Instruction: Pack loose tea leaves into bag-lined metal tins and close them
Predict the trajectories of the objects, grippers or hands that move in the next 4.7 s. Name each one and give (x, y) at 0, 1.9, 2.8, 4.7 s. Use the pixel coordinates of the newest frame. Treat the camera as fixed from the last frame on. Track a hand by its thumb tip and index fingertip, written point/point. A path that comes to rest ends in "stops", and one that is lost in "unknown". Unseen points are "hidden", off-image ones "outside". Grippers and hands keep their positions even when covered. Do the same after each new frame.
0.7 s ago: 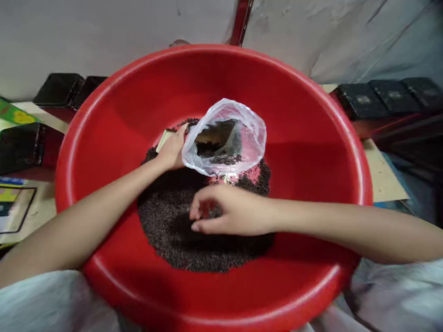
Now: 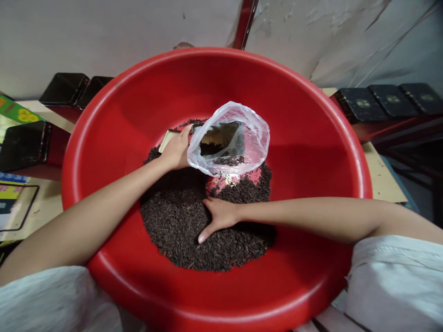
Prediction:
right hand: (197, 245)/(200, 208) (200, 210)/(182, 196) (210, 245)/(194, 216) (204, 166)/(198, 157)

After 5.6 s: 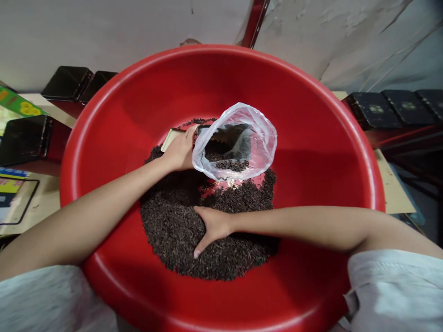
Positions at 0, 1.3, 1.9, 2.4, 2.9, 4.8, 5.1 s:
loose dark tea leaves: (206, 232) (237, 128) (206, 227) (206, 227) (206, 227) (233, 145) (230, 146)
right hand: (195, 260)/(187, 216) (215, 129)/(221, 124) (216, 131)/(218, 127) (216, 207)/(217, 197) (236, 193)/(242, 203) (243, 114)/(221, 131) (244, 103)/(220, 118)

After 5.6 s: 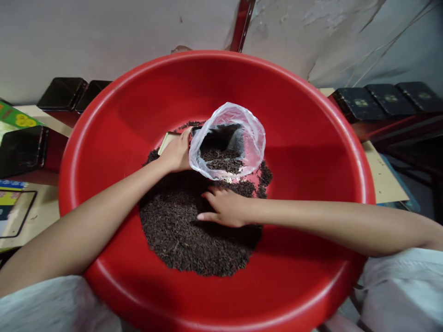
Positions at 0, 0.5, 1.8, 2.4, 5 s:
loose dark tea leaves: (197, 229) (198, 230) (235, 148) (198, 229) (198, 229)
right hand: (196, 215)/(202, 195) (194, 220)/(196, 199) (216, 125)/(211, 134) (197, 203)/(189, 199) (194, 215)/(199, 187)

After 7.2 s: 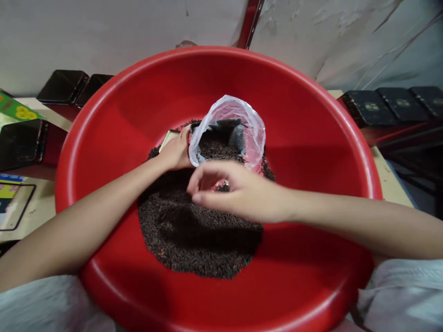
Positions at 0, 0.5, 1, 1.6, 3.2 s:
loose dark tea leaves: (199, 231) (199, 231) (197, 232) (210, 216) (198, 227)
right hand: (190, 197)/(184, 193) (199, 197)/(198, 176) (166, 216)/(161, 196) (201, 237)/(201, 223) (211, 201)/(219, 180)

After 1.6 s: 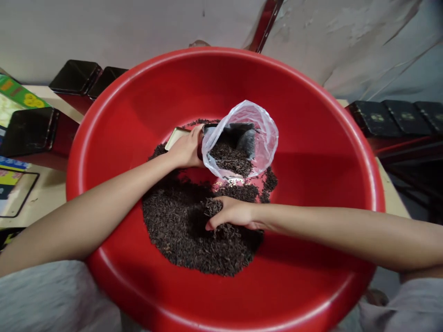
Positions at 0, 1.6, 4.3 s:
loose dark tea leaves: (216, 214) (202, 224) (202, 224)
left hand: (206, 164)/(205, 128) (204, 162)/(205, 126) (206, 170)/(213, 148)
right hand: (207, 233)/(206, 221) (214, 200)/(222, 180) (205, 228)/(204, 196)

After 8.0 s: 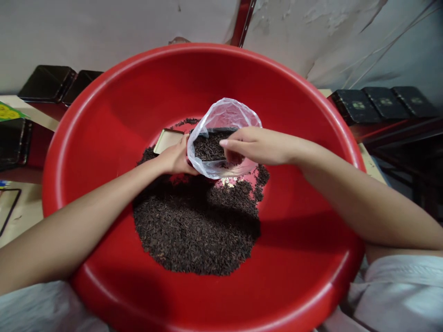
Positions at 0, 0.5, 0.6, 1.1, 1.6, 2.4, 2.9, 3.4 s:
loose dark tea leaves: (196, 226) (196, 226) (196, 226) (196, 226) (196, 226) (202, 211) (204, 203) (245, 104)
right hand: (216, 145)/(226, 164) (235, 154)/(233, 156) (240, 144)/(235, 151) (243, 211)/(239, 206) (198, 246)/(195, 201) (189, 227)/(190, 223) (194, 228)/(197, 221) (215, 117)/(222, 116)

